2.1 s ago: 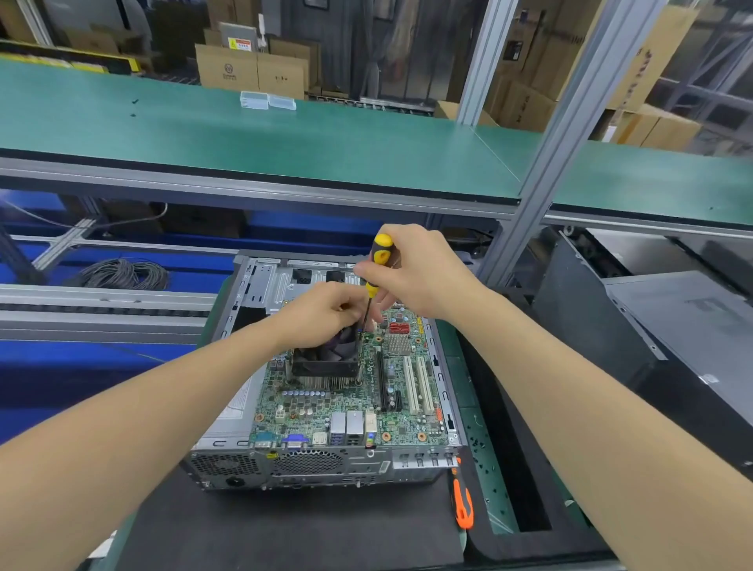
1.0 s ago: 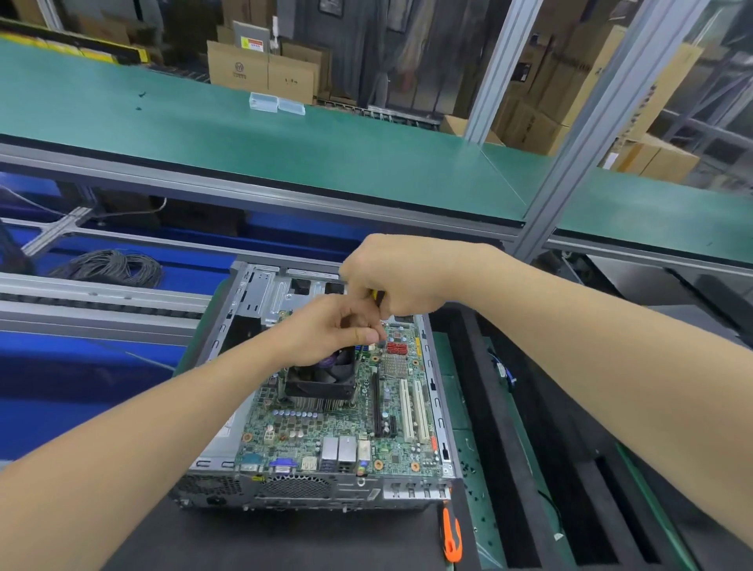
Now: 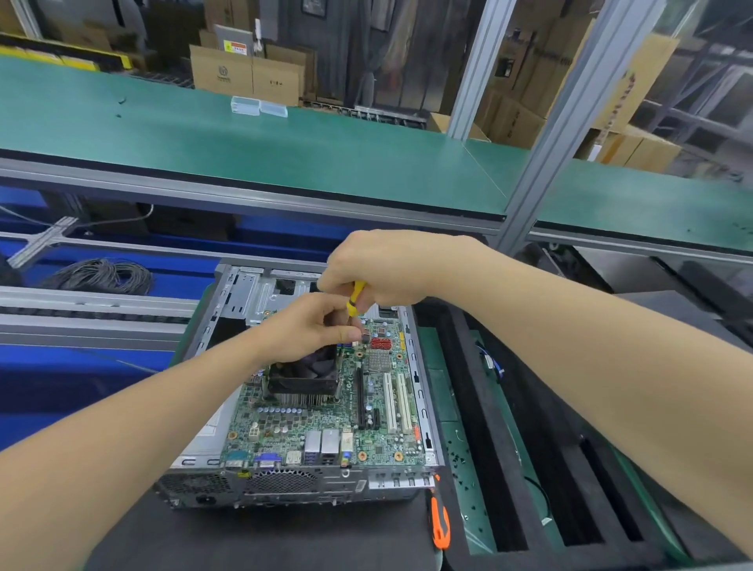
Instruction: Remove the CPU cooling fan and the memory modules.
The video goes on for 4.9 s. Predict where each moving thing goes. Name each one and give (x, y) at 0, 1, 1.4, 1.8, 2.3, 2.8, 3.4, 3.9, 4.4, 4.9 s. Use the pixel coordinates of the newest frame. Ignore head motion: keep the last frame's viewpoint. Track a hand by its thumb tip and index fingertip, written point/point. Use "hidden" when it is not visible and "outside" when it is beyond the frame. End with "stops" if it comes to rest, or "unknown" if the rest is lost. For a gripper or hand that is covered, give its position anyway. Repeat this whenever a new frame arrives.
left hand: (357, 330)/(350, 332) (362, 331)/(362, 337) (354, 323)/(365, 334) (351, 323)/(361, 336) (350, 331)/(354, 332) (351, 330)/(346, 331) (354, 329)/(362, 335) (352, 327)/(362, 338) (355, 331)/(361, 337) (355, 336)/(348, 336)
right hand: (363, 299)/(362, 293) (355, 299)/(364, 286) (355, 309)/(367, 289) (341, 300)/(369, 300) (355, 301)/(354, 297) (310, 281)/(365, 293) (350, 308)/(347, 302) (318, 276)/(360, 280) (350, 303)/(366, 295) (360, 292)/(354, 292)

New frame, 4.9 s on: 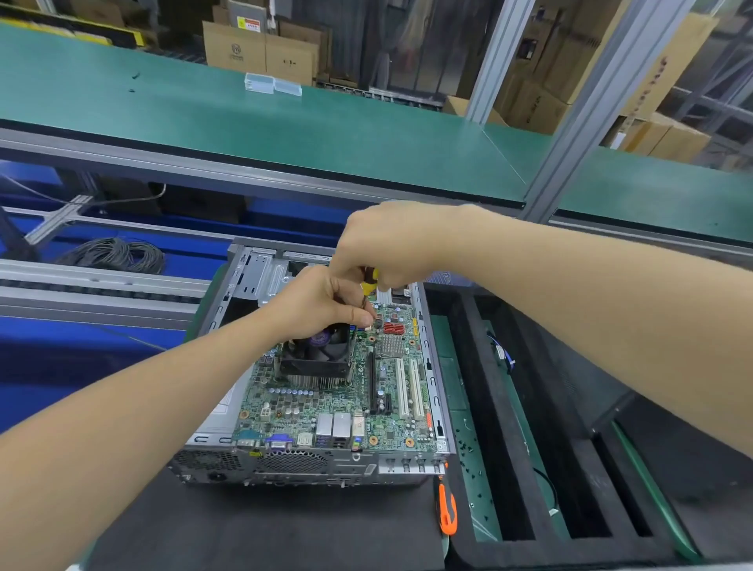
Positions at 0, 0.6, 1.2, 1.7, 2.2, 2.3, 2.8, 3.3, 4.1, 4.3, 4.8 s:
left hand: (369, 321)/(362, 321) (371, 311)/(385, 315) (370, 319)/(366, 317) (360, 309)/(375, 310) (359, 312)/(361, 314) (359, 311)/(362, 313) (363, 324)/(360, 320) (365, 314)/(373, 310) (374, 319)/(368, 317) (364, 312)/(384, 314) (371, 320)/(367, 319)
right hand: (376, 276)/(370, 275) (356, 286)/(382, 280) (366, 285)/(362, 279) (364, 289)/(382, 279) (349, 302)/(372, 270) (337, 274)/(397, 278) (374, 280)/(366, 284) (343, 256)/(388, 277) (325, 267)/(390, 274) (351, 267)/(383, 282) (375, 289)/(369, 284)

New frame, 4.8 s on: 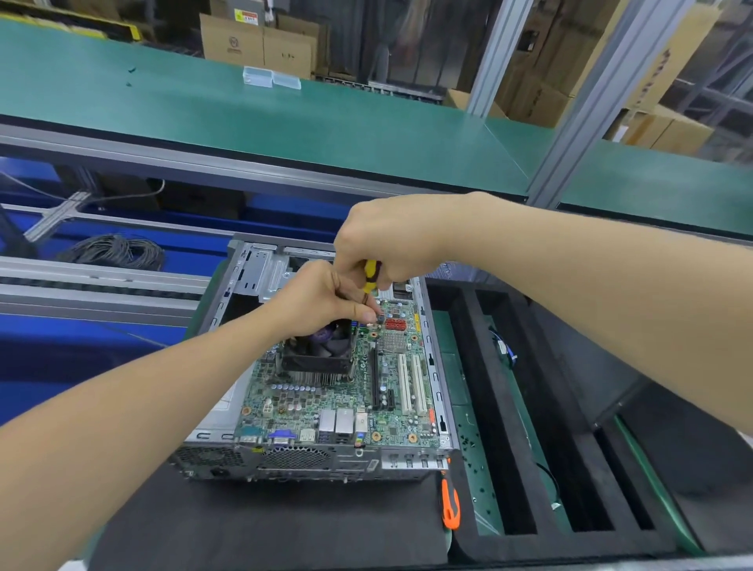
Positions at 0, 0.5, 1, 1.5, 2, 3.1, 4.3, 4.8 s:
yellow and black screwdriver: (369, 284) (368, 286) (360, 236) (282, 302) (280, 302) (271, 313) hidden hidden
left hand: (373, 316)/(369, 315) (362, 309)/(373, 312) (351, 284)/(368, 271) (280, 325)/(291, 328) (279, 325)/(284, 327) (276, 321)/(292, 319) unknown
right hand: (377, 284)/(371, 280) (352, 277)/(376, 273) (350, 250)/(356, 245) (271, 285)/(295, 279) (268, 284)/(293, 284) (265, 292)/(282, 292) unknown

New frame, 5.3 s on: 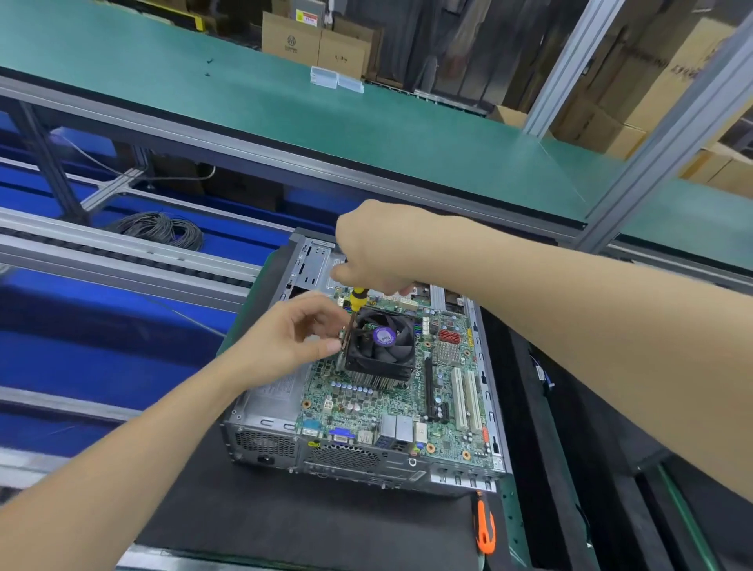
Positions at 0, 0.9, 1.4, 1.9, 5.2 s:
left hand: (340, 349)/(347, 329) (348, 325)/(364, 328) (352, 333)/(349, 334) (349, 315)/(366, 318) (353, 338)/(333, 340)
right hand: (354, 267)/(378, 273) (339, 309)/(354, 294) (336, 294)/(358, 283) (344, 296)/(337, 285) unknown

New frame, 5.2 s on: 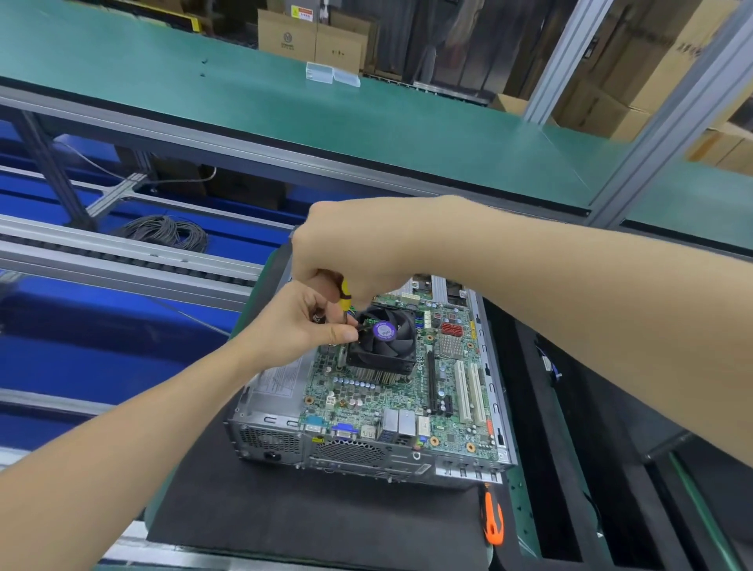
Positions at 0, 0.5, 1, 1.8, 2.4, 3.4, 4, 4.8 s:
yellow and black screwdriver: hidden (355, 302) (351, 277) (373, 242) (362, 261) (363, 264) stops
left hand: (353, 333)/(333, 336) (350, 322)/(357, 325) (360, 317)/(350, 309) (350, 296)/(346, 291) (346, 305)/(348, 302) stops

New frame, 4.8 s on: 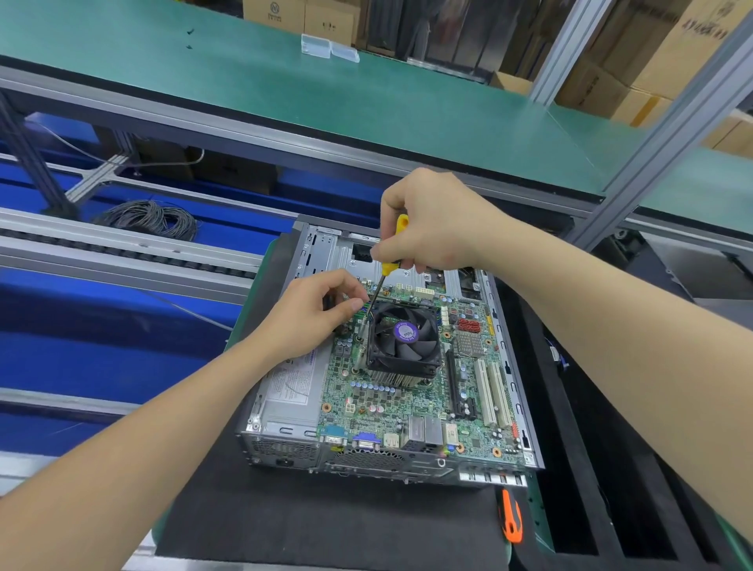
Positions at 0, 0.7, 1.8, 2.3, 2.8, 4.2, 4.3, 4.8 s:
yellow and black screwdriver: (388, 266) (389, 272) (372, 263) (376, 266) (385, 264) (508, 307) (515, 312) (517, 320)
left hand: (360, 302)/(365, 302) (378, 288)/(394, 293) (376, 296)/(364, 292) (375, 292)/(387, 297) (392, 297)/(388, 286) (448, 329)/(435, 328) (445, 320)/(436, 323) (433, 313)/(435, 320)
right hand: (381, 248)/(392, 246) (399, 272)/(397, 260) (338, 252)/(366, 223) (369, 242)/(393, 255) (356, 248)/(388, 230) (507, 284)/(513, 291) (515, 289)/(521, 296) (515, 299)/(522, 303)

